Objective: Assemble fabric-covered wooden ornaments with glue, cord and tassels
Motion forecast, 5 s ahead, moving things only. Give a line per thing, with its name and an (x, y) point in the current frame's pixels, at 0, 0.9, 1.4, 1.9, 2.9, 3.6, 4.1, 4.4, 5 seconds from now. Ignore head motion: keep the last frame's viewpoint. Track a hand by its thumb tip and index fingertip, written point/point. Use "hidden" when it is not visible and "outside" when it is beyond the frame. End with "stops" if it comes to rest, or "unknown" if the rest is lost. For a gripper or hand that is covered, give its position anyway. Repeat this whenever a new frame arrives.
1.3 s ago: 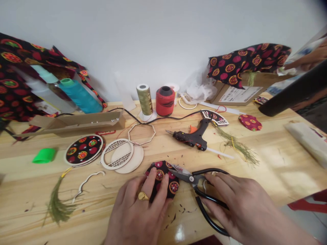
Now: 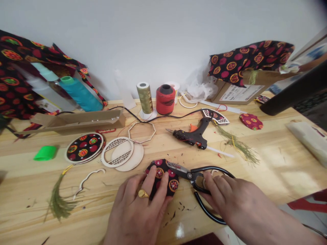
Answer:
black-handled scissors: (198, 180) (231, 185) (232, 194) (213, 183) (199, 180) (199, 180) (199, 180) (198, 179) (197, 178)
scalloped wooden frame piece: (206, 178) (211, 175) (214, 174) (258, 153) stops
right hand: (207, 195)/(202, 185) (226, 181)/(221, 185) (236, 200)/(217, 181) (226, 188)/(215, 177) (205, 188)/(202, 182) (207, 184)/(203, 183) (209, 187)/(206, 185) (207, 185)/(204, 182) (203, 183)/(204, 183)

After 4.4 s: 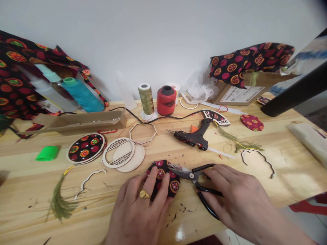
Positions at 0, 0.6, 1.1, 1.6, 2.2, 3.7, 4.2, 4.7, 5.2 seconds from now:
black-handled scissors: (199, 180) (198, 179) (199, 178) (198, 177) (201, 170) (214, 182) (212, 183) (208, 186) (207, 191)
black fruit-print fabric-covered disc: (162, 179) (163, 179) (163, 179) (163, 180) (163, 180) (164, 182) (163, 189) (161, 198) (162, 199)
left hand: (165, 195)/(169, 176) (165, 195)/(169, 175) (166, 195)/(169, 175) (166, 193)/(168, 175) (164, 193)/(168, 175) (168, 190)/(147, 154) (161, 199)/(152, 159) (146, 214)/(159, 165) (158, 226)/(170, 206)
right hand: (208, 186)/(205, 183) (204, 184)/(205, 184) (206, 183)/(206, 186) (207, 184)/(205, 179) (202, 176)/(198, 172) (216, 186)/(215, 191) (214, 190)/(208, 188) (212, 193)/(206, 192) (215, 197)/(208, 186)

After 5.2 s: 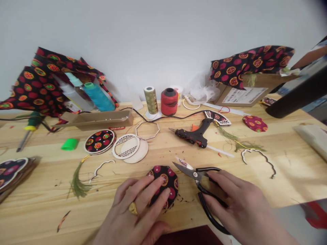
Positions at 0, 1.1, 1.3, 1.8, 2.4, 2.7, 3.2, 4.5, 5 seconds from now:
black-handled scissors: (203, 184) (198, 180) (198, 179) (198, 179) (198, 181) (198, 178) (203, 181) (199, 179) (199, 180)
left hand: (157, 210)/(168, 193) (163, 214)/(169, 192) (164, 215)/(169, 193) (164, 212)/(169, 192) (164, 211)/(168, 191) (163, 210)/(169, 191) (160, 209)/(168, 192) stops
right hand: (210, 189)/(204, 179) (204, 189)/(202, 183) (205, 188)/(202, 179) (204, 187)/(204, 183) (206, 189)/(209, 193) (205, 182)/(210, 190) (211, 188)/(207, 183) (206, 189)/(202, 176) (204, 189)/(206, 185)

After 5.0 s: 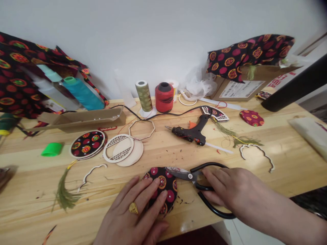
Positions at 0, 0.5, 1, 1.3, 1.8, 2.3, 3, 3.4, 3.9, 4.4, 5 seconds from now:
black-handled scissors: (198, 180) (198, 182) (198, 185) (199, 181) (198, 177) (197, 178) (202, 167) (192, 177) (187, 176) stops
right hand: (205, 190)/(206, 185) (205, 193)/(208, 188) (204, 195)/(210, 196) (205, 186)/(211, 189) (204, 186)/(205, 182) (201, 187)/(205, 184) (206, 174)/(210, 176) (201, 186)/(201, 183) (191, 183)/(197, 181) (187, 177)/(197, 174) (187, 174)/(198, 176)

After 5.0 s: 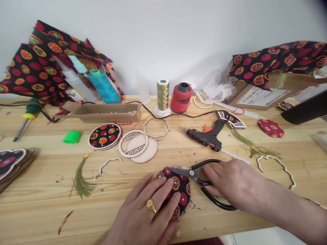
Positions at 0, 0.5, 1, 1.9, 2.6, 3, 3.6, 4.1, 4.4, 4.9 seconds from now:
black-handled scissors: (200, 178) (210, 177) (199, 179) (198, 176) (220, 180) stops
black fruit-print fabric-covered disc: (173, 191) (173, 191) (173, 190) (173, 190) (174, 192) (173, 190) (174, 190) (174, 195) (172, 199) (171, 195)
left hand: (174, 214)/(180, 197) (173, 214)/(180, 198) (170, 212)/(180, 196) (172, 213)/(180, 197) (159, 208)/(168, 188) (177, 209)/(161, 160) (182, 196)/(173, 154) (169, 206)/(185, 164) (158, 207)/(189, 171) (165, 214)/(178, 202)
right hand: (203, 178)/(212, 181) (217, 181)/(224, 188) (205, 186)/(209, 184) (203, 180)/(209, 181) (220, 183)/(223, 189) (219, 183)/(221, 187) (218, 182)/(221, 186) stops

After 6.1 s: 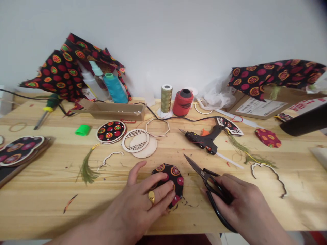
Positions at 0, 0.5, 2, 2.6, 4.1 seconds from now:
black-handled scissors: (211, 183) (211, 183) (193, 174) (194, 174) (217, 181)
right hand: (212, 187)/(214, 193) (214, 191)/(211, 189) (202, 182)/(199, 174) (202, 183)/(199, 174) (219, 183)/(218, 197)

